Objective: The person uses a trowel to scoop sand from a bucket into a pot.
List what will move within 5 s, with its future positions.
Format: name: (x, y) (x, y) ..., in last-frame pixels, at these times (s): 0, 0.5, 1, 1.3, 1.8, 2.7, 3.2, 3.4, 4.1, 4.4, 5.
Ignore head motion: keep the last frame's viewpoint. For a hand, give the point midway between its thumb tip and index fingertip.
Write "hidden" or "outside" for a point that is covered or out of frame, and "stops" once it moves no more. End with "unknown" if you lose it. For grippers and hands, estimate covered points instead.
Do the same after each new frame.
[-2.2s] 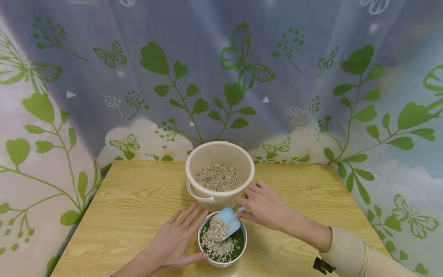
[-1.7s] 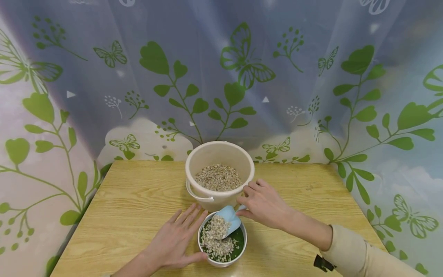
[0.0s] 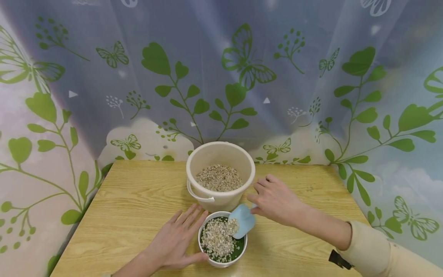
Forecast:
light blue plastic trowel: (242, 219) (246, 219) (247, 218) (245, 216) (243, 212) (241, 186) (239, 177) (238, 174) (235, 170) stops
right hand: (251, 204) (256, 203) (256, 202) (257, 202) (257, 198) (256, 176) (252, 167) (251, 164) (244, 160) (241, 159) (239, 159)

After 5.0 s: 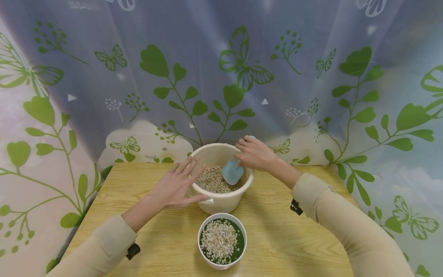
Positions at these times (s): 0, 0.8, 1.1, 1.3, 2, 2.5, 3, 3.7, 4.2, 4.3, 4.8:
light blue plastic trowel: (234, 170) (234, 166) (234, 167) (234, 168) (230, 177) (229, 178) (227, 179) (224, 181) stops
right hand: (238, 160) (235, 156) (234, 157) (234, 158) (231, 166) (230, 168) (228, 171) stops

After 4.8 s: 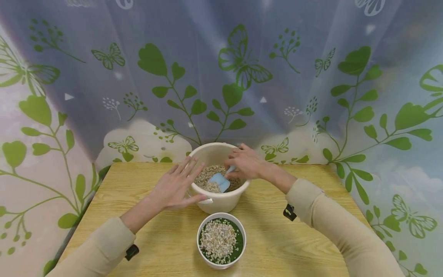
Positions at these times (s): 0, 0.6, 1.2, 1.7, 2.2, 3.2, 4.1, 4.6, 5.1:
light blue plastic trowel: (221, 181) (221, 180) (224, 178) (226, 177) (228, 177) (237, 185) (242, 204) (241, 213) (237, 220)
right hand: (226, 172) (229, 171) (234, 169) (236, 168) (239, 168) (248, 174) (252, 190) (250, 199) (248, 205)

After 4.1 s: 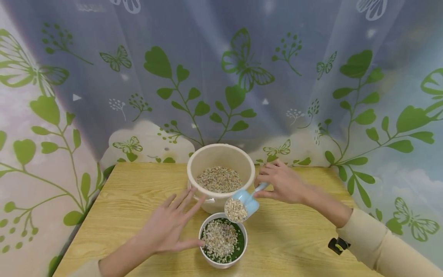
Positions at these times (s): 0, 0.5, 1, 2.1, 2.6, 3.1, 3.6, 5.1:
light blue plastic trowel: (244, 204) (242, 213) (239, 220) (235, 226) (236, 225) (237, 224) (239, 220) (237, 210)
left hand: (206, 214) (206, 223) (207, 228) (210, 229) unknown
right hand: (254, 191) (252, 199) (249, 205) (245, 209) (244, 210) (245, 208) (246, 205) (247, 195)

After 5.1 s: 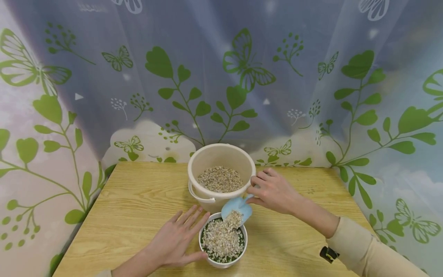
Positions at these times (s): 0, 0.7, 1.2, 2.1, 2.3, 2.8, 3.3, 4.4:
light blue plastic trowel: (237, 210) (242, 214) (245, 213) (242, 209) (241, 205) (238, 187) (235, 175) (227, 168)
left hand: (210, 228) (210, 228) (210, 228) (213, 231) (210, 222) (204, 200) (198, 182) (202, 173)
right hand: (247, 195) (252, 199) (255, 197) (253, 193) (253, 190) (250, 175) (246, 165) (237, 159)

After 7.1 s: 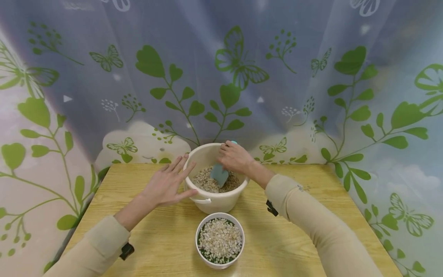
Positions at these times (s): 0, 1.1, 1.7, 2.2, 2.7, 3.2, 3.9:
light blue plastic trowel: (221, 173) (216, 178) (215, 179) (213, 180) stops
right hand: (223, 163) (220, 168) (220, 170) (219, 171) (218, 171) (218, 171) (220, 166)

